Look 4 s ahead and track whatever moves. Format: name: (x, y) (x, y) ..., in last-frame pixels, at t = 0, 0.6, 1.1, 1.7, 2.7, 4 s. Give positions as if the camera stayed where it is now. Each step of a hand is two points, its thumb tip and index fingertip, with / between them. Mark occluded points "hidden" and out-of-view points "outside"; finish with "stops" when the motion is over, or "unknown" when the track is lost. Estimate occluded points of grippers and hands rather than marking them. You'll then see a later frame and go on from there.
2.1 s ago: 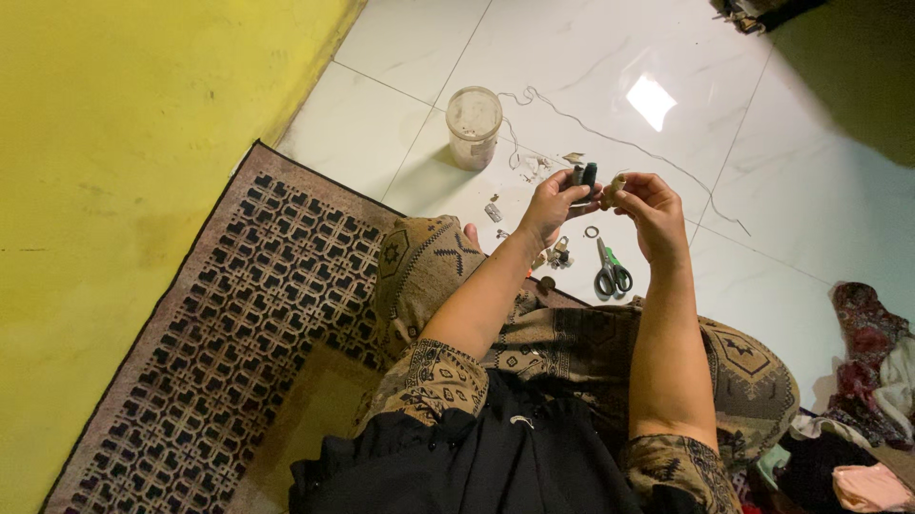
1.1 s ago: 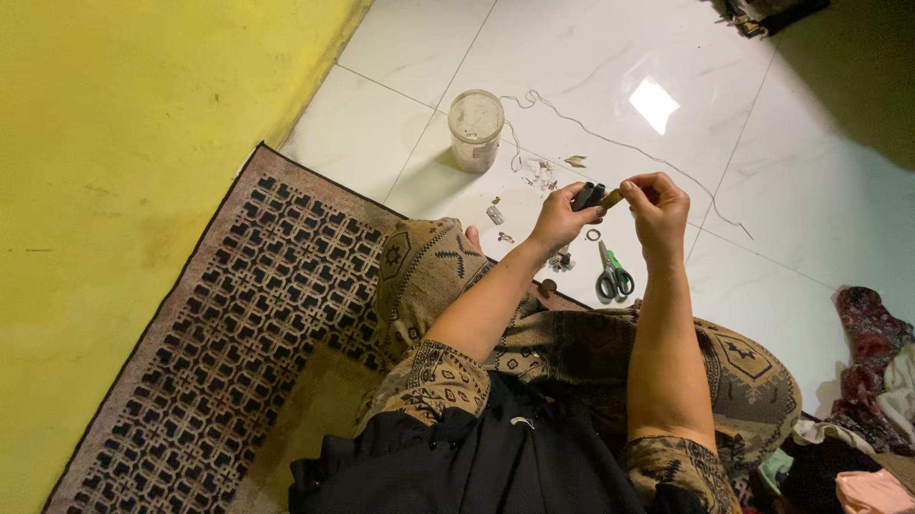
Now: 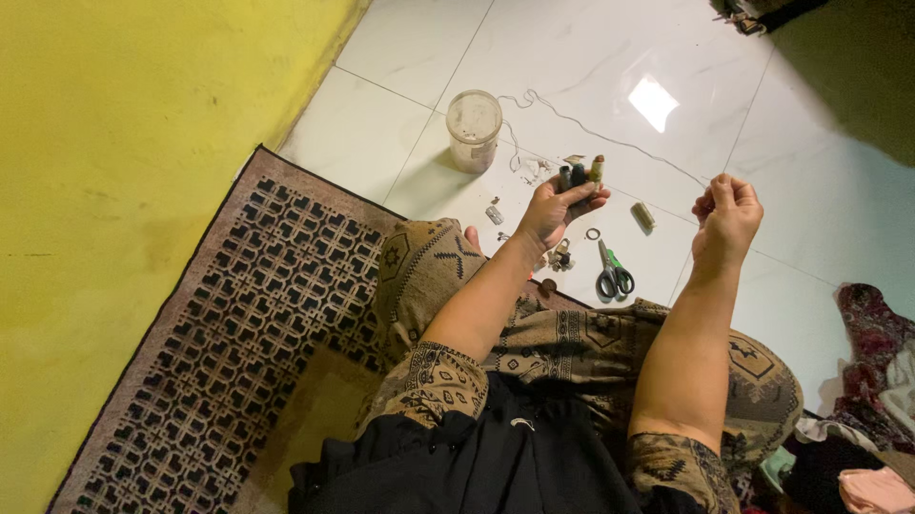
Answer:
olive thread spool: (596, 170) (578, 169) (572, 170) (573, 169) hidden hidden
grey-green thread spool: (643, 217) (643, 217) (630, 203) (585, 177) stops
left hand: (591, 186)/(594, 179) (580, 184)/(583, 178) (577, 183)/(578, 178) (575, 184)/(579, 177) (592, 199)/(592, 182) (575, 169)/(590, 178)
right hand: (721, 175)/(715, 185) (670, 216)/(673, 207) (629, 202)/(636, 201) (592, 189)/(597, 181) (603, 190)/(608, 171) (591, 184)/(590, 178)

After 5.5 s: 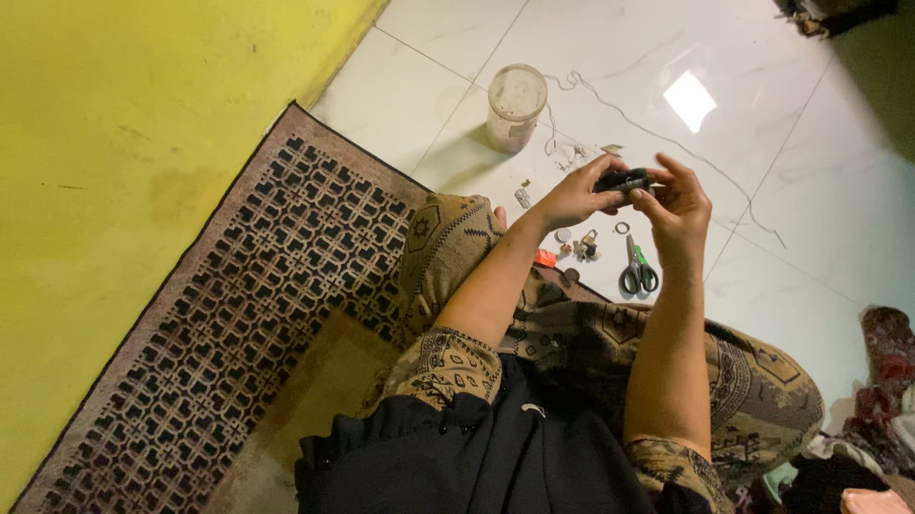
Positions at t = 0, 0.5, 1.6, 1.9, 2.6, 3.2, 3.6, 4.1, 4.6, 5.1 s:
bunch of dark thread spools: (619, 180) (597, 129) (504, 92) (503, 92) (485, 89) (534, 100) (537, 103) (528, 92) (510, 85) hidden
olive thread spool: hidden (617, 132) (519, 82) (517, 83) (498, 80) hidden hidden hidden hidden hidden
grey-green thread spool: (635, 186) (619, 151) (517, 96) (515, 97) (497, 92) hidden hidden hidden hidden hidden
left hand: (624, 197)/(629, 175) (599, 155)/(608, 131) (528, 103)/(521, 90) (526, 103)/(519, 89) (511, 97)/(501, 83) (547, 119)/(550, 95) (559, 116)/(557, 100) (545, 110)/(533, 58) (502, 97)/(503, 75) (502, 94)/(499, 77)
right hand: (635, 192)/(654, 160) (625, 155)/(632, 145) (529, 143)/(535, 146) (528, 147)/(536, 140) (535, 146)/(540, 141) (554, 98)/(559, 82) (534, 113)/(535, 86) (541, 97)/(538, 79) (523, 91)/(515, 72) (520, 107)/(518, 102)

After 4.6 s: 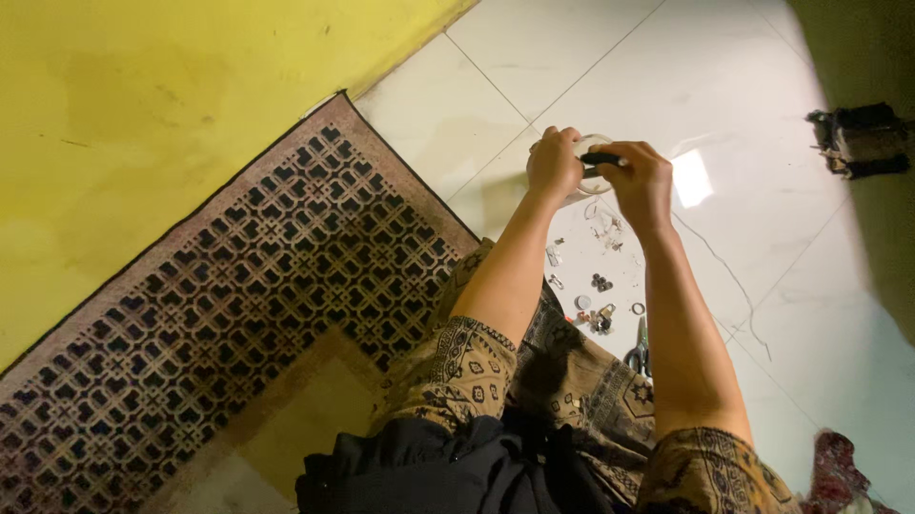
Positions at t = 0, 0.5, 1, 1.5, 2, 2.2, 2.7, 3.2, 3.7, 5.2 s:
clear plastic jar: (585, 166) (583, 164) (588, 162) (593, 163) (609, 170) stops
small black buttons: (602, 283) (602, 283) (602, 283) (602, 283) (602, 283) (602, 283) (602, 283) (602, 283) (607, 275) (628, 277)
left hand: (571, 159)/(577, 138) (572, 156)/(573, 139) (569, 155)/(573, 138) (587, 157)/(579, 141) (607, 167)/(607, 148) (634, 187)/(634, 170) (637, 224)/(636, 212) (634, 228)/(630, 214) stops
right hand: (606, 167)/(604, 147) (578, 168)/(575, 163) (580, 163)/(586, 166) (594, 164)/(587, 151) (671, 248)/(671, 247) (656, 285)/(658, 281) (623, 297)/(630, 294) (622, 285)/(623, 278) (611, 286)/(620, 278) (628, 275)/(635, 274)

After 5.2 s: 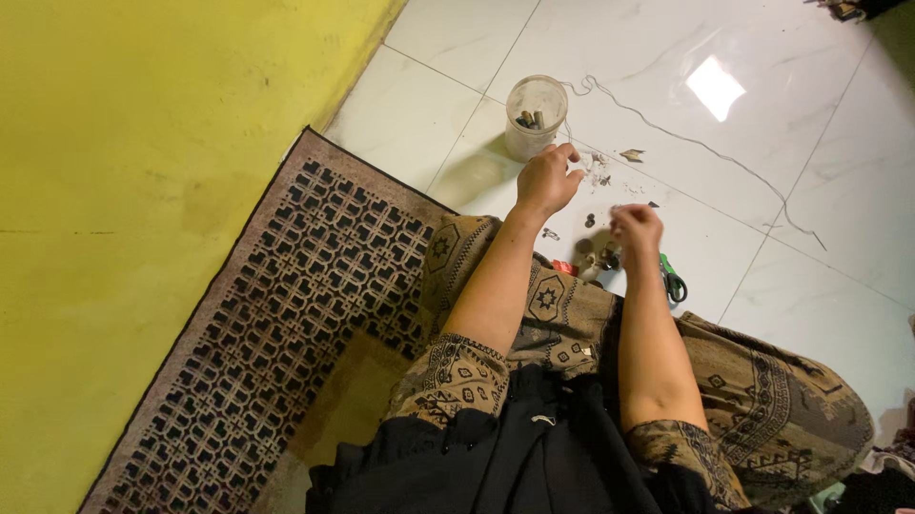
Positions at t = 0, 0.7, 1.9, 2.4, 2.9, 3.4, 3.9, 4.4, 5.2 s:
small black buttons: (616, 216) (596, 181) (580, 168) (583, 172) (579, 177) (583, 167) (587, 171) (591, 162) (584, 162)
left hand: (581, 172)/(574, 159) (597, 157)/(610, 170) (580, 153)/(596, 152) (584, 164)/(598, 154) (586, 162)/(597, 154) (577, 142)/(601, 154) (576, 140)/(606, 156) (573, 131)/(609, 145) (563, 124)/(599, 132)
right hand: (610, 213)/(617, 211) (603, 180)/(606, 173) (603, 218)/(607, 210) (592, 224)/(589, 218) (593, 227)/(595, 223) (637, 187)/(641, 183) (602, 176)/(607, 168) (595, 169)/(592, 151) (586, 164)/(581, 157)

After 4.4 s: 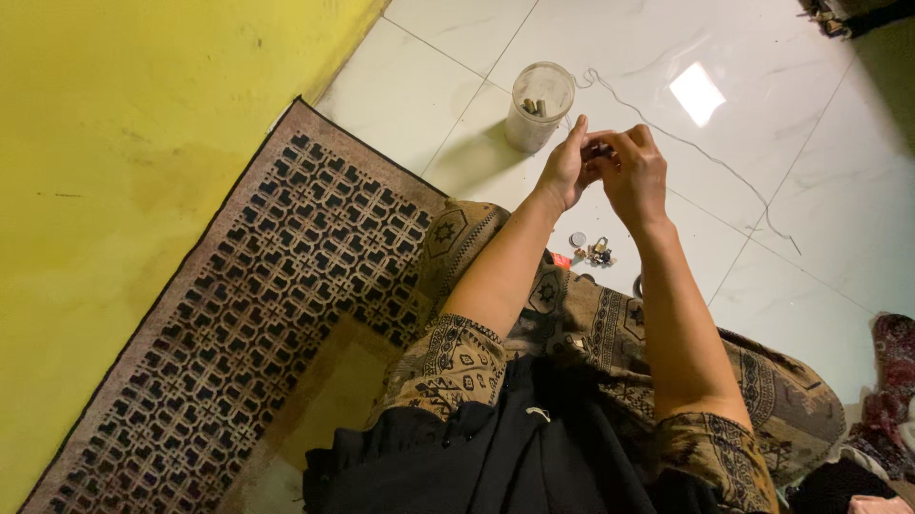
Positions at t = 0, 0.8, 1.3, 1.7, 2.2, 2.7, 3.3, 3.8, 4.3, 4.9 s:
bunch of dark thread spools: (529, 107) (529, 107) (529, 107) (529, 107) (549, 133) (570, 159) hidden hidden hidden hidden
clear plastic jar: (539, 106) (539, 106) (539, 106) (539, 106) (547, 104) (567, 164) (581, 167) (584, 154) (559, 129) (560, 124)
left hand: (580, 118)/(614, 135) (572, 109)/(605, 122) (564, 99)/(578, 104) (567, 94)/(587, 104) (539, 105)/(526, 85) (555, 138)/(565, 130) (565, 146)/(573, 141) (567, 139)/(573, 135) (547, 125)/(545, 111) (544, 122)/(533, 106)
right hand: (602, 157)/(602, 138) (595, 152)/(591, 144) (590, 142)/(588, 134) (591, 138)/(591, 132) (611, 144)/(612, 140) (590, 155)/(591, 149) (565, 138)/(562, 134) (573, 126)/(560, 120) (563, 121)/(559, 114) (554, 209)/(562, 206)

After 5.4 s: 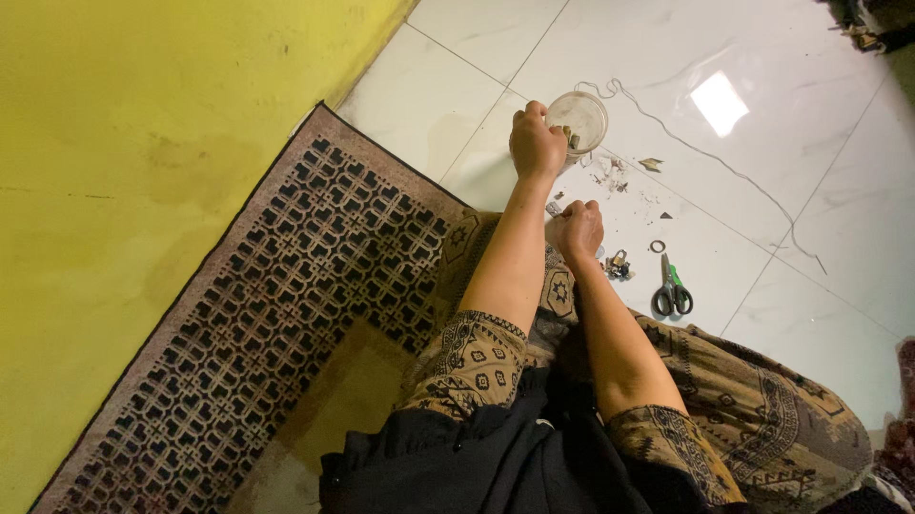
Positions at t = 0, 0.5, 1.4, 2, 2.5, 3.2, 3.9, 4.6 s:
bunch of silver safety pins: (555, 210) (553, 214) (606, 161) (607, 159) (607, 165) (609, 162) (624, 157) (591, 121)
small dark safety pin: (558, 234) (558, 234) (558, 234) (558, 234) (575, 219) (603, 196) (621, 173) (593, 134)
left hand: (552, 126)/(543, 112) (573, 115)/(572, 110) (599, 160)/(594, 156) (599, 159)/(597, 156) (595, 165)/(595, 163) (596, 163)/(593, 160) (618, 167)/(617, 160) (598, 131)/(592, 129)
right hand: (565, 220)/(566, 217) (562, 221)/(566, 217) (604, 190)/(605, 183) (556, 238)/(565, 235) (552, 237)/(567, 234) (599, 201)/(605, 199) (620, 179)/(628, 179) (569, 194)/(571, 186)

